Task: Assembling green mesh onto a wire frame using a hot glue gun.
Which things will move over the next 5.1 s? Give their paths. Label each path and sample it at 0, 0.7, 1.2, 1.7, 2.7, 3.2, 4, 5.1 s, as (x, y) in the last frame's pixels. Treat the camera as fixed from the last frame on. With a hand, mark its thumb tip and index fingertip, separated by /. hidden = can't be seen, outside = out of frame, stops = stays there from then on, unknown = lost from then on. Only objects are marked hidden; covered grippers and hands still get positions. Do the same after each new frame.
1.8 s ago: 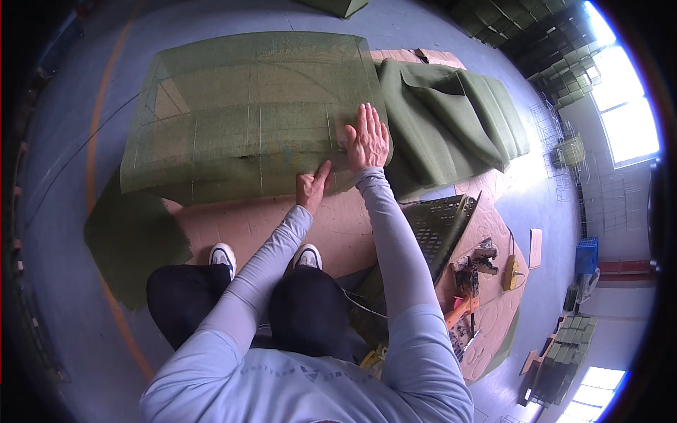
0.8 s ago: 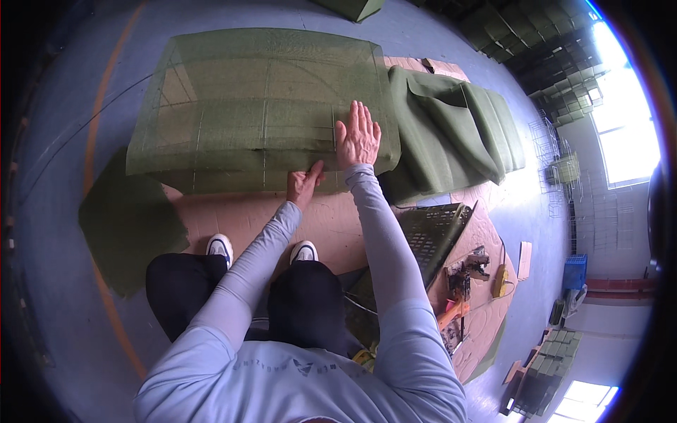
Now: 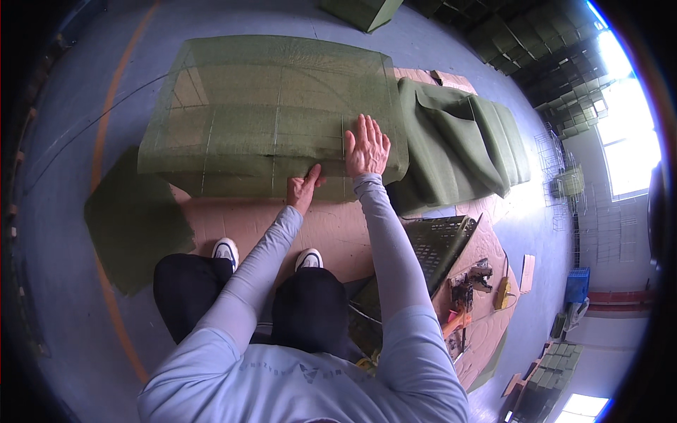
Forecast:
left hand: (319, 166)/(319, 183) (302, 168)/(303, 182) (297, 162)/(303, 178) (290, 164)/(296, 182) (279, 162)/(285, 175) (267, 160)/(272, 173) (284, 142)/(277, 108) (326, 164)/(328, 124)
right hand: (349, 133)/(364, 116) (326, 130)/(343, 112) (310, 126)/(326, 107) (314, 127)/(328, 110) (293, 126)/(308, 107) (293, 127)/(307, 108) (288, 141)/(302, 113) (342, 154)/(359, 126)

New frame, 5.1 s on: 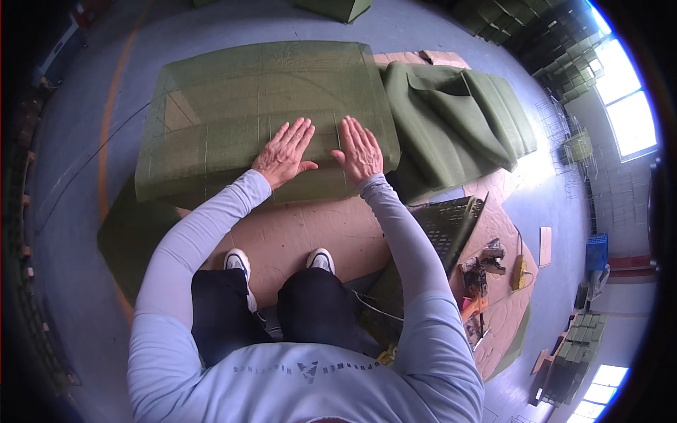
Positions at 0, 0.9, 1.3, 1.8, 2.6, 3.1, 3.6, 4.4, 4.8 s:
wire frame covered in green mesh: (267, 121) (273, 119) (262, 123) (271, 123) (267, 118) (259, 125) (258, 125) (277, 141) (272, 149)
orange hot glue gun: (475, 297) (475, 297) (475, 297) (475, 297) (475, 297) (475, 297) (475, 297) (475, 291) (481, 282)
left hand: (316, 165)/(312, 125) (342, 164)/(339, 130) (341, 165)/(338, 131) (295, 167)/(293, 133) (294, 165)/(289, 134) (233, 178)/(219, 139) (164, 177)/(161, 173) (166, 213)/(170, 193) (177, 198)/(180, 192)
right hand: (331, 153)/(345, 121) (350, 160)/(365, 127) (350, 161)/(369, 134) (297, 155)/(312, 123) (351, 154)/(375, 126) (366, 160)/(387, 135) (399, 142)/(394, 147) (465, 297)/(471, 303) (473, 299)/(474, 300)

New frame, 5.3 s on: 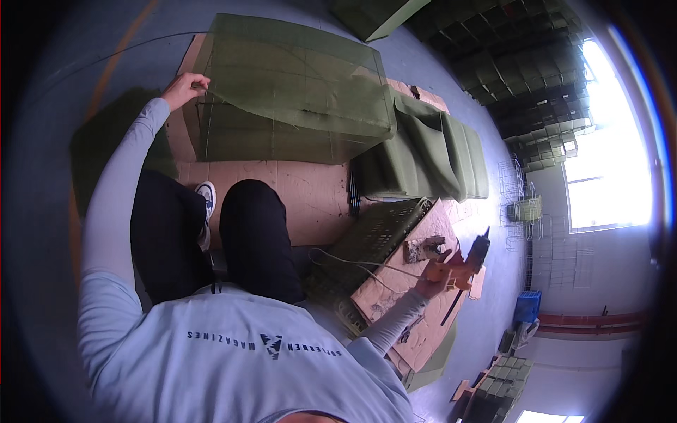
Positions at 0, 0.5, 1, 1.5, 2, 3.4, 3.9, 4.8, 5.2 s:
wire frame covered in green mesh: (293, 93) (286, 87) (270, 85) stops
orange hot glue gun: (461, 269) (331, 178) (234, 137) (232, 136) (235, 136) (241, 137) (244, 138) (244, 138) (253, 140)
left hand: (200, 93)/(201, 89) (214, 73)/(213, 71) stops
right hand: (450, 269)/(460, 256) (319, 203)/(323, 181) (227, 161)/(225, 148) (225, 158)/(224, 151) (226, 158)/(225, 153) (230, 157)/(231, 152) (234, 157)/(234, 156) (235, 158)/(235, 156) (239, 159)/(242, 155)

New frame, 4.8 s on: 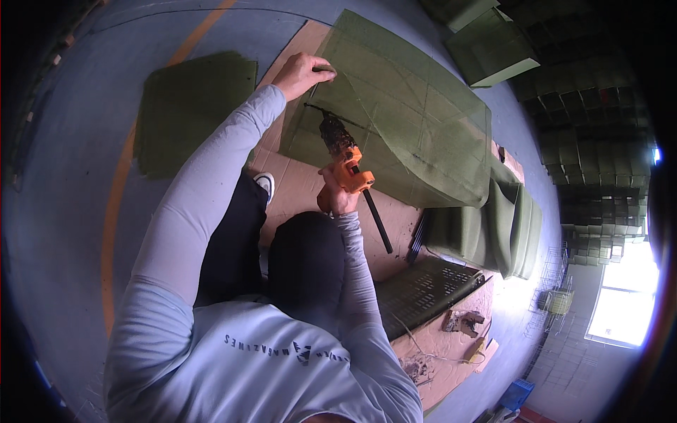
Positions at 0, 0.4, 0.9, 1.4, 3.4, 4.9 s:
orange hot glue gun: (345, 161) (353, 166) (356, 168) (360, 171) (386, 188) (390, 193)
right hand: (326, 176)/(327, 174) (330, 178)/(334, 175) (333, 181)/(335, 179) (337, 181)/(340, 180) (359, 193)/(360, 194) (364, 196)/(363, 199)

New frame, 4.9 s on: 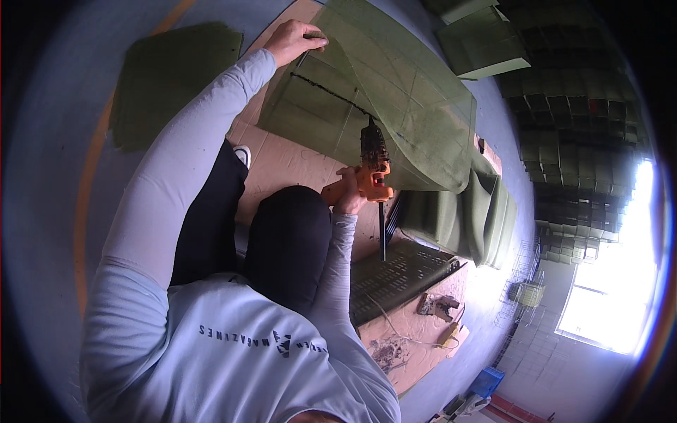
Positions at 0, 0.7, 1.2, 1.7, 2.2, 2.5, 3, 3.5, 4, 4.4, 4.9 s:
orange hot glue gun: (372, 172) (368, 169) (378, 177) (383, 181) (388, 184) (387, 185) (385, 184) (381, 181) (377, 178) (370, 172) (371, 173)
left hand: (326, 42)/(321, 43) (327, 42)/(322, 44) (325, 41)/(321, 42) (328, 39)/(322, 41) (332, 37)/(328, 37) stops
right hand: (345, 174)/(344, 177) (341, 171)/(340, 175) (351, 175)/(348, 180) (356, 178)/(356, 182) (363, 180)/(361, 183) (362, 179)/(360, 181) (362, 178)/(365, 177) (357, 176)/(353, 179) (352, 173)/(352, 175) (344, 169)/(349, 170) (346, 170)/(351, 170)

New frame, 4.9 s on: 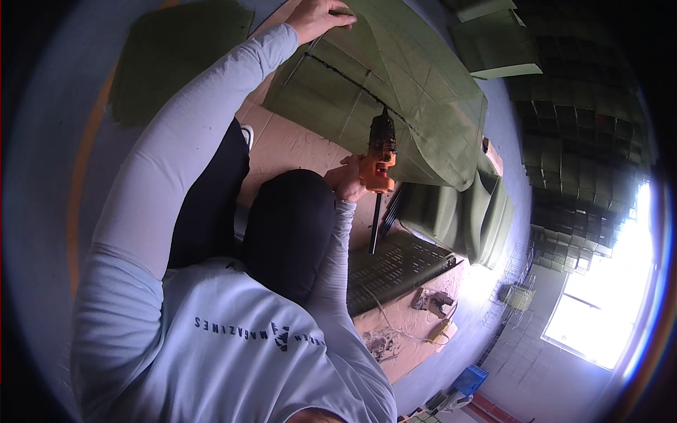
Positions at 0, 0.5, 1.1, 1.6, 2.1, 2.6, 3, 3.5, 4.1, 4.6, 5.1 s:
wire frame covered in green mesh: (382, 88) (382, 89) (382, 88) (381, 88) (384, 88) (383, 88) (381, 86) (399, 102) (396, 107) (396, 104) (405, 100)
orange hot glue gun: (379, 163) (370, 156) (364, 150) (342, 130) (343, 131) (340, 130) (320, 113) (371, 190) (406, 328) (415, 318) (412, 314)
left hand: (352, 19)/(348, 16) (352, 21)/(348, 18) (352, 21)/(346, 19) (352, 23)/(346, 19) (352, 22)/(345, 18) (351, 25)/(347, 23) (348, 24)/(344, 24) (345, 30)/(340, 23) (309, 22)/(311, 19) (306, 21)/(308, 19) (319, 28)/(323, 25)
right hand: (353, 157)/(358, 158) (347, 151)/(348, 154) (339, 146)/(340, 148) (317, 146)/(318, 132) (316, 145)/(316, 130) (314, 145)/(316, 129) (297, 127)/(308, 124) (353, 192)/(353, 182) (414, 331)/(412, 324) (422, 315)/(418, 310) (407, 315)/(400, 325)

